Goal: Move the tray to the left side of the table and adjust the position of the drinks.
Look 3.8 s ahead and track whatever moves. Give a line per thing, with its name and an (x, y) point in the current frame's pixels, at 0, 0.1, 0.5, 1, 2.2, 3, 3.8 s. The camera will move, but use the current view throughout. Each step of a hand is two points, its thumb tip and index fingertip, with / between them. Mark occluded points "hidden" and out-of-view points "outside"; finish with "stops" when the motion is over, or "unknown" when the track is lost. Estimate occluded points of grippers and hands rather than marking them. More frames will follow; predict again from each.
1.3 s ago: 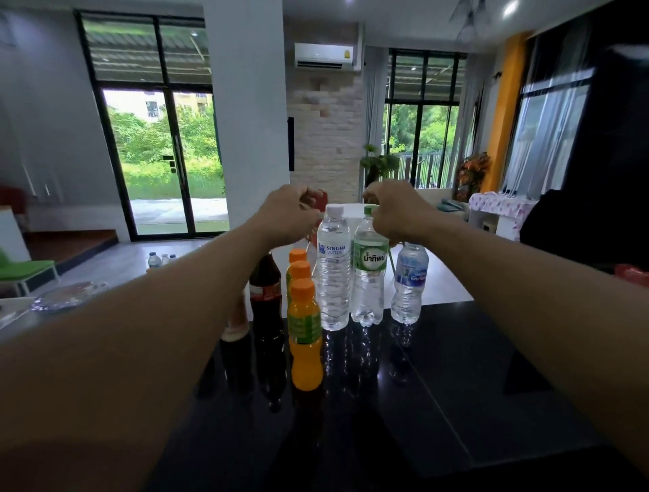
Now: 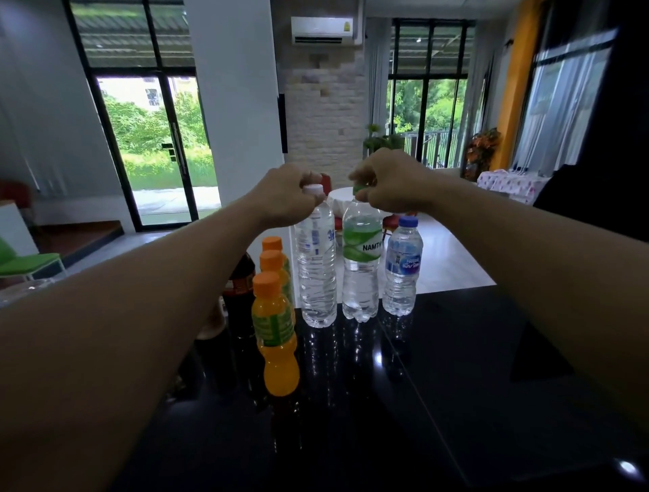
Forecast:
left hand: (326, 191)/(322, 177) (325, 193)/(322, 187) (337, 192)/(309, 189) (332, 197)/(306, 202) (388, 367)/(372, 334) (381, 364)/(370, 332) (373, 371)/(371, 384)
right hand: (359, 194)/(355, 182) (359, 197)/(353, 184) (349, 199)/(355, 188) (350, 194)/(354, 192) (412, 227)/(402, 215) (391, 230)/(406, 218) (425, 270)/(440, 232)

